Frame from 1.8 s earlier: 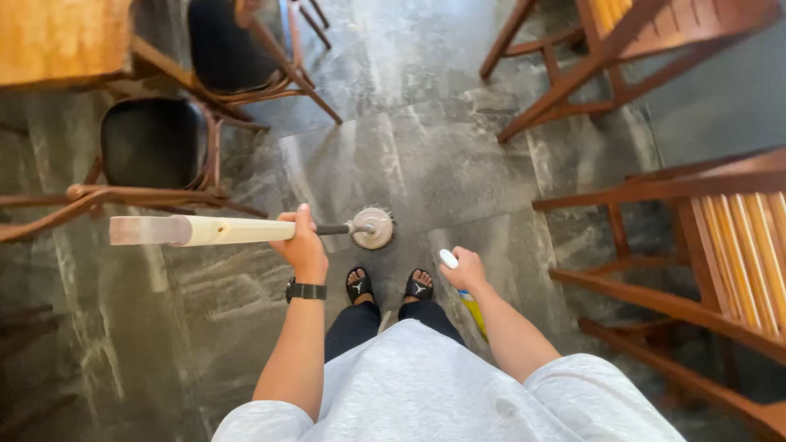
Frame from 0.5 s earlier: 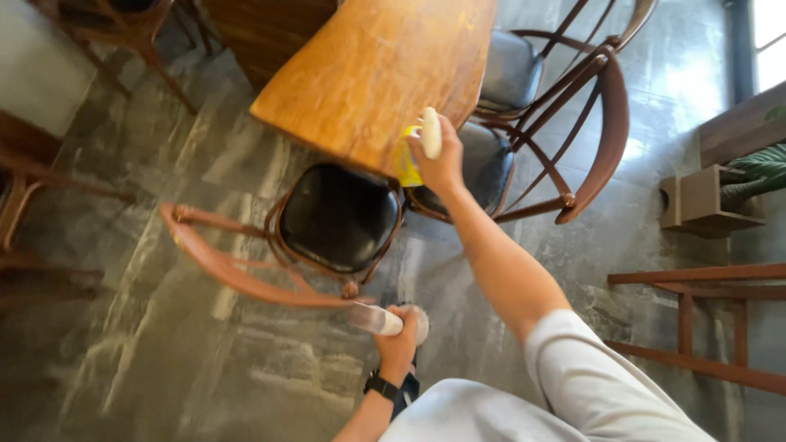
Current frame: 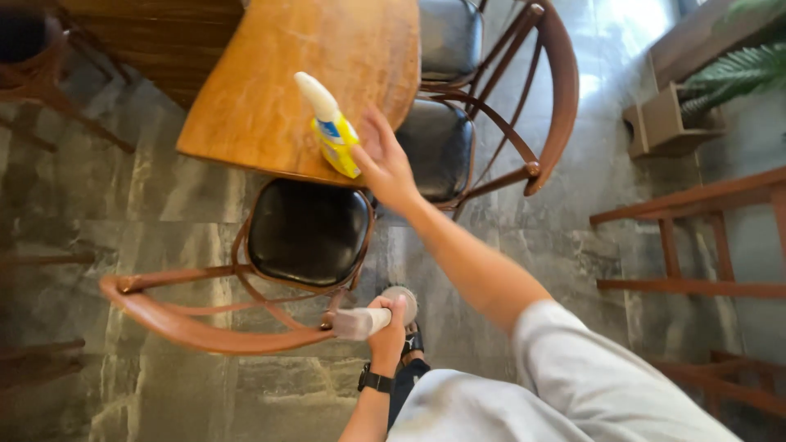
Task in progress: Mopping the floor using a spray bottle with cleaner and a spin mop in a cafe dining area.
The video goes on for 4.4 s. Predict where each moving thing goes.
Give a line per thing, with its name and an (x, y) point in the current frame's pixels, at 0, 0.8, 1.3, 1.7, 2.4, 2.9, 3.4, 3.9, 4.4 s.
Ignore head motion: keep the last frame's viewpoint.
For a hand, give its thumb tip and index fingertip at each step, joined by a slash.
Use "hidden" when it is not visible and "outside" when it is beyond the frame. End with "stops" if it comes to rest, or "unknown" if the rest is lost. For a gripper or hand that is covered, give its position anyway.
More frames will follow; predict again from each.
spin mop with white handle: (381, 317) (566, 303) (696, 318) (582, 336) (678, 381) (694, 398) (514, 391) (712, 397) (689, 408)
left hand: (401, 299)/(395, 311) (555, 299)/(548, 301) (678, 323)/(676, 316) (570, 334)/(566, 334) (655, 370)/(650, 371) (677, 396)/(673, 391) (502, 372)/(500, 376) (691, 386)/(692, 386) (670, 402)/(672, 401)
right hand: (355, 148)/(368, 110) (596, 315)/(605, 327) (741, 340)/(745, 351) (650, 353)/(653, 366) (728, 419)/(742, 431) (778, 428)/outside (573, 412)/(576, 419) (747, 423)/(761, 436) outside

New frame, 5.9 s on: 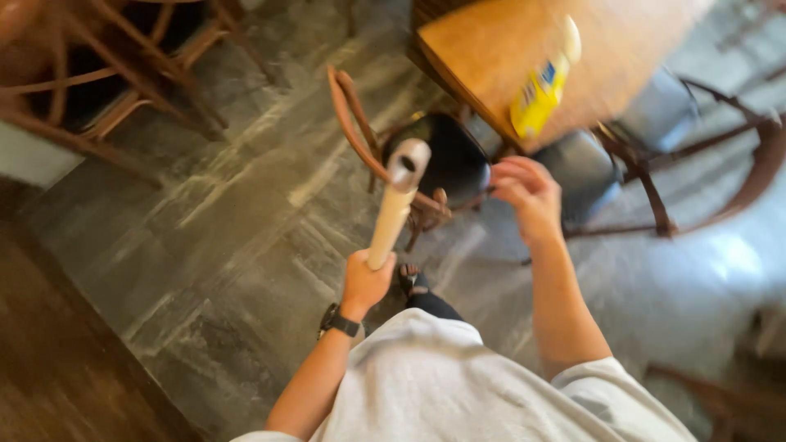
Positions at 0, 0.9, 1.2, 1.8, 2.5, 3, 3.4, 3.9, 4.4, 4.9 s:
spin mop with white handle: (382, 246) (264, 213) (188, 251) (18, 260) outside outside outside outside (4, 240) (0, 242)
yellow Lysol spray bottle: (544, 88) (523, 78) (412, 7) (117, 168) (78, 176) (64, 178) (73, 182) (78, 176) (108, 177) (88, 175)
left hand: (393, 255)/(391, 264) (281, 196)/(288, 212) (202, 224)/(211, 238) (23, 237)/(47, 252) outside outside outside outside/(2, 240) outside/(3, 234) outside/(2, 235)
right hand: (502, 183)/(506, 159) (522, 32)/(524, 28) outside (117, 150)/(98, 149) (70, 189)/(75, 187) (67, 194)/(70, 191) (76, 199)/(81, 198) (85, 195)/(87, 190) (110, 190)/(112, 188) (94, 193)/(97, 190)

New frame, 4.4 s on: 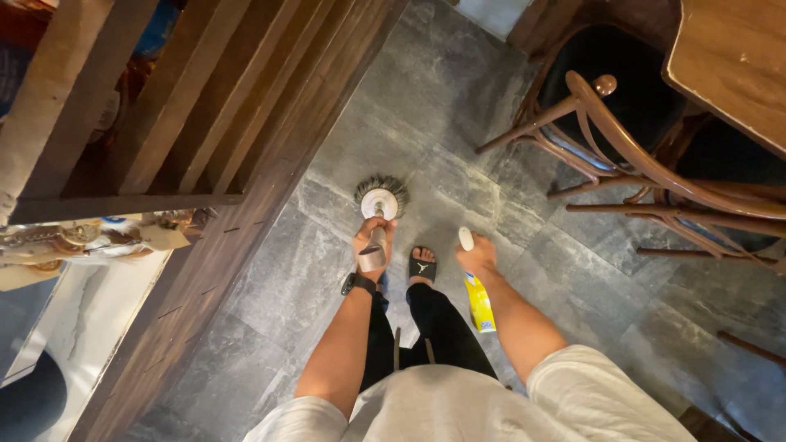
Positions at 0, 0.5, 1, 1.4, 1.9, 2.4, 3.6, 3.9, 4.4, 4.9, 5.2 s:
spin mop with white handle: (377, 235) (374, 234) (377, 236) (377, 237) (372, 249) (354, 254) (355, 248) (356, 249) (351, 258) (432, 226) (454, 227)
yellow Lysol spray bottle: (476, 291) (476, 286) (479, 301) (478, 299) (470, 311) (441, 292) (432, 306) (436, 315) (448, 315) (708, 143) (778, 50)
left hand: (392, 220)/(385, 223) (390, 220)/(383, 225) (392, 224)/(386, 228) (392, 226)/(386, 230) (389, 240)/(383, 244) (374, 245)/(366, 248) (374, 240)/(368, 243) (375, 241)/(369, 245) (379, 250)/(370, 255) (459, 229)/(443, 240) (484, 223)/(470, 231)
right hand: (461, 243)/(464, 238) (455, 243)/(459, 236) (453, 262)/(458, 246) (455, 260)/(464, 247) (452, 267)/(460, 259) (426, 251)/(442, 238) (425, 267)/(437, 265) (425, 271)/(438, 269) (442, 284)/(457, 279) outside outside

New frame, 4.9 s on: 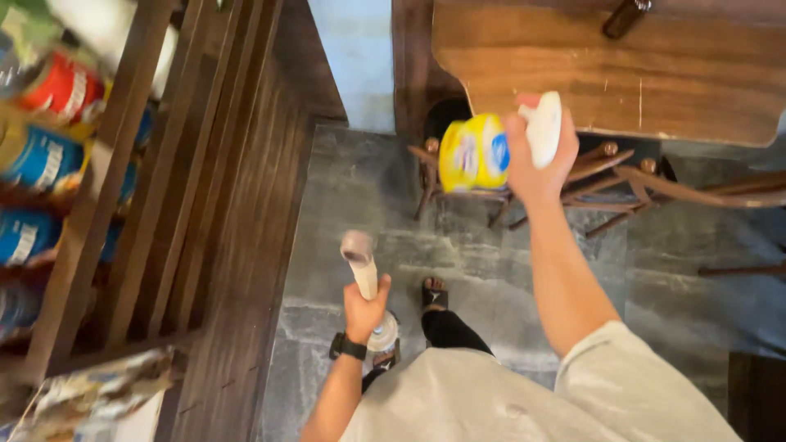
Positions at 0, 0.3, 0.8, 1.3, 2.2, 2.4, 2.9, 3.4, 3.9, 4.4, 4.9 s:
spin mop with white handle: (367, 285) (386, 278) (417, 251) (399, 218) (364, 192) (378, 211) (479, 274) (415, 303) (430, 336) (459, 361) (430, 356)
yellow Lysol spray bottle: (489, 150) (520, 80) (532, 84) stops
left hand: (388, 278)/(382, 292) (406, 265)/(399, 276) (436, 246)/(431, 246) (416, 216)/(410, 226) (380, 197)/(373, 204) (397, 229)/(386, 226) (500, 292)/(491, 288) (424, 312)/(420, 308) (451, 342)/(447, 340) (465, 372)/(462, 367) (435, 357)/(431, 355)
right hand: (510, 121)/(525, 103) (528, 25)/(551, 12) (476, 188)/(447, 173) (379, 226)/(392, 225) (375, 176)/(380, 179) (385, 200)/(393, 204) (461, 284)/(468, 288) (458, 311)/(462, 310) (434, 363)/(438, 367) (503, 374)/(509, 384) (457, 383)/(463, 387)

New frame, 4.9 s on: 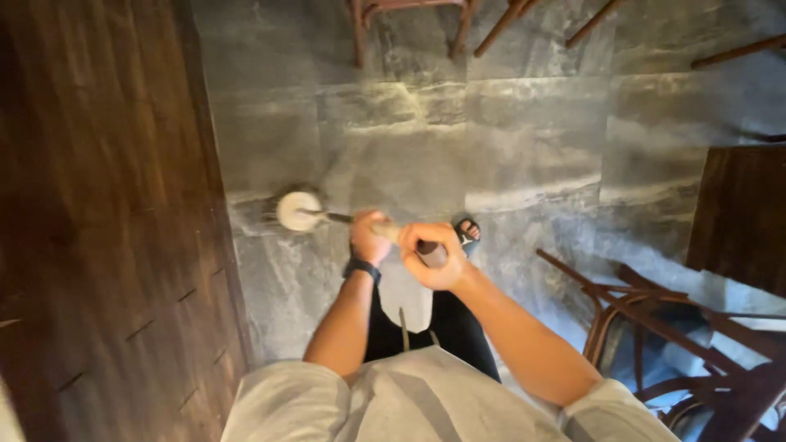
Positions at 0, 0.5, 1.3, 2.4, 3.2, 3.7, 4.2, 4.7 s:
spin mop with white handle: (378, 227) (545, 154) (489, 158) (489, 12) outside outside outside outside
yellow Lysol spray bottle: outside outside outside outside outside (733, 144) (752, 148) (746, 161)
left hand: (391, 226)/(386, 225) (536, 147)/(528, 150) (515, 154)/(511, 159) (527, 2)/(514, 20) outside outside outside outside
right hand: (407, 253)/(415, 256) (577, 217)/(590, 219) (622, 153)/(629, 96) outside outside outside outside outside

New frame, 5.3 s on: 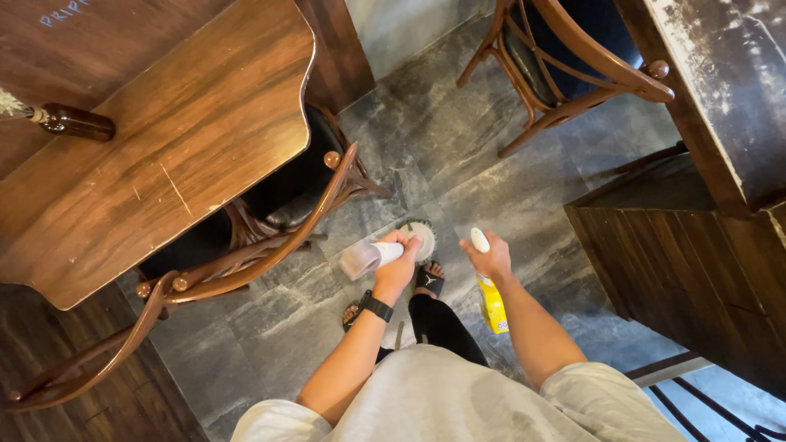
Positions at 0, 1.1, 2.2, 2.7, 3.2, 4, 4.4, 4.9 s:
spin mop with white handle: (389, 250) (402, 246) (400, 240) (379, 235) (364, 220) (456, 173) (488, 140) (446, 133)
yellow Lysol spray bottle: (490, 293) (487, 290) (504, 295) (416, 176) (235, 127) stops
left hand: (419, 238)/(409, 252) (425, 235)/(416, 245) (425, 230)/(413, 237) (406, 227)/(394, 235) (392, 215)/(377, 226) (488, 177)/(473, 185) (500, 161)/(494, 159) (455, 157)/(448, 155)
right hand: (460, 244)/(477, 240) (459, 238)/(476, 238) (477, 243)/(491, 240) (389, 154)/(398, 140) (184, 119)/(182, 100) (459, 192)/(478, 183) (502, 146)/(509, 153) (487, 110)/(493, 122)

